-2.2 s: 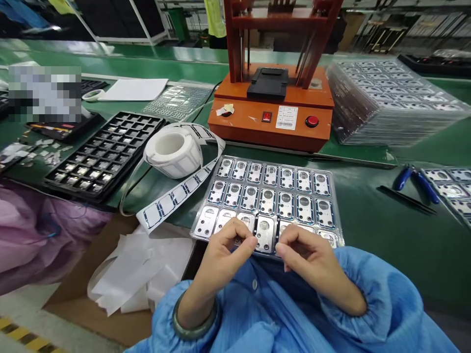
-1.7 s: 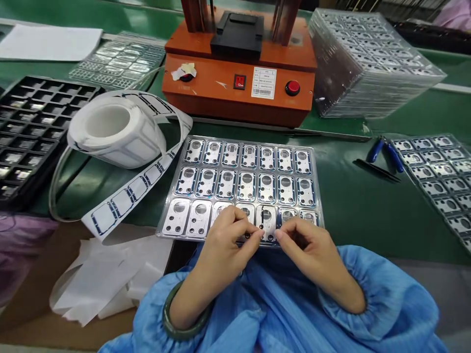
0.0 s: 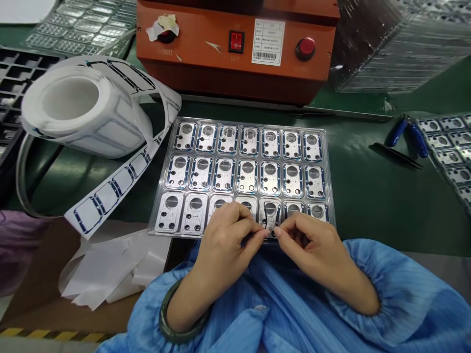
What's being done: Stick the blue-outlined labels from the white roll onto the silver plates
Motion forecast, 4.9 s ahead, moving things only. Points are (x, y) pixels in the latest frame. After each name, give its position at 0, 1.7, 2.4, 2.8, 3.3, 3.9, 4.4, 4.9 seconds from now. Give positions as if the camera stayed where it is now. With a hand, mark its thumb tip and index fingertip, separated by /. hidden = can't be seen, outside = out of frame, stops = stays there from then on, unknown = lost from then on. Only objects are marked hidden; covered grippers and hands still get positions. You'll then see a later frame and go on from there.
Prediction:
silver plate: (270, 217) (271, 235) (230, 248) (218, 240) (183, 241) (173, 242) (173, 242) (166, 254)
blue-outlined label: (271, 217) (275, 225) (241, 208) (224, 204) (198, 214) (191, 223) (190, 226) (185, 237)
left hand: (263, 228)/(263, 233) (271, 240)/(266, 232) (229, 230)/(231, 225) (208, 228)/(206, 220) (177, 232)/(179, 210) (177, 241)/(186, 228) (170, 233)/(183, 227) (157, 240)/(176, 231)

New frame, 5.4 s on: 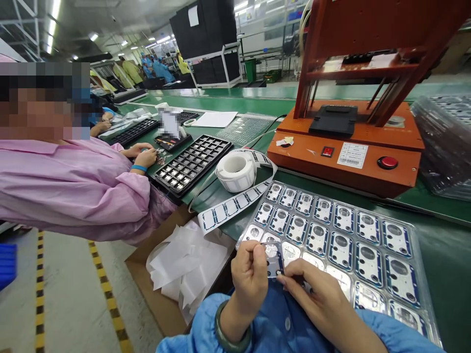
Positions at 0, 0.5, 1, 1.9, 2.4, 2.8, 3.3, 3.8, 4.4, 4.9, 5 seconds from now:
silver plate: (272, 261) (267, 267) (271, 259) (290, 260) (295, 262) (295, 267) (290, 262) (288, 264) (285, 251) (289, 251) (299, 255)
blue-outlined label: (272, 260) (268, 266) (271, 259) (290, 260) (295, 262) (295, 267) (290, 262) (288, 264) (285, 251) (289, 251) (299, 255)
left hand: (256, 248)/(262, 254) (248, 251)/(257, 260) (256, 244)/(263, 253) (278, 241)/(280, 254) (286, 244)/(287, 259) (284, 245)/(286, 259) (287, 247)/(287, 253) (283, 249)/(284, 256) (272, 233)/(276, 241) (277, 234)/(278, 237) (290, 239)/(287, 235)
right hand: (285, 279)/(287, 286) (284, 291)/(277, 286) (300, 282)/(292, 271) (297, 246)/(296, 260) (299, 242)/(305, 261) (299, 245)/(296, 262) (293, 251)/(297, 268) (294, 258)/(295, 272) (297, 265)/(296, 276) (329, 275)/(325, 272) (371, 277)/(363, 269)

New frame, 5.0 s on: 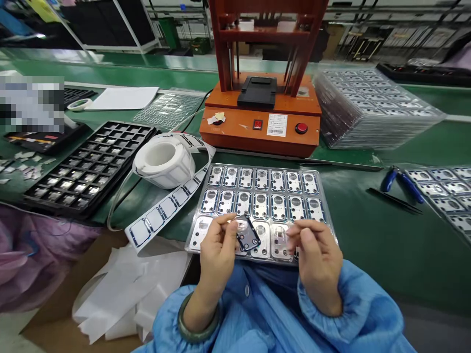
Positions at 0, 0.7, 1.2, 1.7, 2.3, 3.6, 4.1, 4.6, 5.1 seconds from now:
silver plate: (246, 234) (280, 243) hidden hidden hidden hidden hidden hidden hidden
blue-outlined label: (246, 234) (280, 243) hidden hidden hidden hidden hidden hidden hidden
white label backing strip: (167, 207) (167, 207) (167, 207) (174, 202) (174, 203) (177, 201) (177, 202) (176, 201) (170, 207)
left hand: (235, 223)/(234, 220) (279, 233)/(279, 235) (135, 251)/(118, 252) (143, 237)/(134, 238) (135, 243)/(129, 243) (119, 263)/(118, 266) (140, 241)/(139, 241) (141, 252)/(138, 254) (132, 249)/(136, 244)
right hand: (298, 231)/(292, 227) (314, 232)/(308, 230) (238, 247)/(223, 237) (152, 229)/(144, 224) (151, 234)/(144, 225) (151, 238)/(143, 224) (153, 237)/(144, 224) (153, 236)/(144, 224) (151, 212)/(149, 213)

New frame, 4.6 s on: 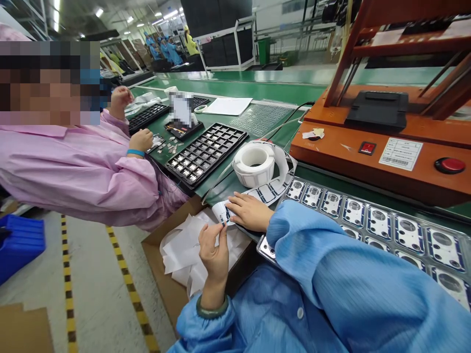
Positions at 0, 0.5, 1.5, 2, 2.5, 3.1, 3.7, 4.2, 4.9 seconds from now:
blue-outlined label: (224, 217) (233, 212) (348, 273) (357, 274) (350, 274) (350, 274) (348, 272) (349, 273) (348, 278)
left hand: (224, 228)/(221, 229) (227, 225)/(226, 222) (326, 269)/(317, 267) (340, 270)/(340, 272) (337, 276)/(335, 283) (336, 276)/(335, 282) (336, 276)/(334, 281) (335, 275)/(336, 279) (330, 276)/(334, 277)
right hand: (231, 219)/(226, 206) (242, 201)/(238, 201) (363, 296)/(362, 305) (366, 291)/(364, 301) (357, 292)/(360, 309) (357, 293)/(360, 308) (356, 292)/(359, 307) (355, 292)/(354, 303) (362, 301)/(359, 307)

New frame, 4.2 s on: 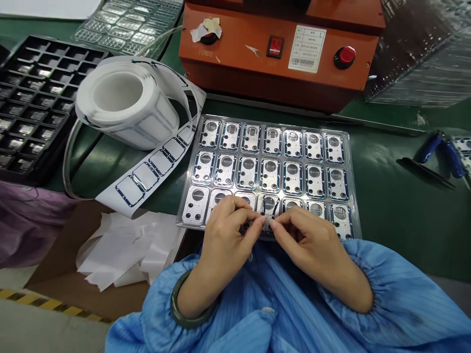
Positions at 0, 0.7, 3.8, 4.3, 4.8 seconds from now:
silver plate: (269, 211) (269, 211) (270, 212) (273, 217) (245, 224)
blue-outlined label: (269, 210) (270, 214) (268, 212) (272, 222) (240, 223)
left hand: (259, 217)/(260, 219) (255, 221)/(259, 219) (269, 236)/(260, 221) (270, 240)/(262, 227) (233, 238)/(230, 233)

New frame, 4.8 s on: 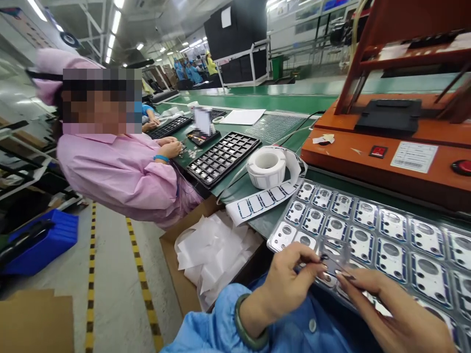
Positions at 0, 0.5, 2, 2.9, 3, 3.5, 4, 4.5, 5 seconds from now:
silver plate: (330, 267) (314, 255) (302, 258) (296, 263) (295, 266) (299, 262) (302, 263) (302, 264) (311, 272)
blue-outlined label: (332, 259) (314, 249) (302, 256) (296, 262) (296, 265) (299, 262) (302, 263) (302, 264) (311, 272)
left hand: (323, 268)/(318, 265) (306, 256)/(298, 246) (292, 255)/(290, 262) (281, 250)/(287, 254) (281, 250)/(287, 256) (283, 249)/(288, 251) (285, 246)/(290, 251) (288, 247)/(293, 253) (296, 252)/(301, 261)
right hand: (345, 287)/(340, 281) (333, 270)/(329, 276) (312, 278)/(319, 288) (306, 284)/(310, 294) (305, 285)/(309, 293) (313, 287)/(307, 282) (329, 293)/(321, 266) (315, 280)/(315, 297) (323, 271)/(321, 289)

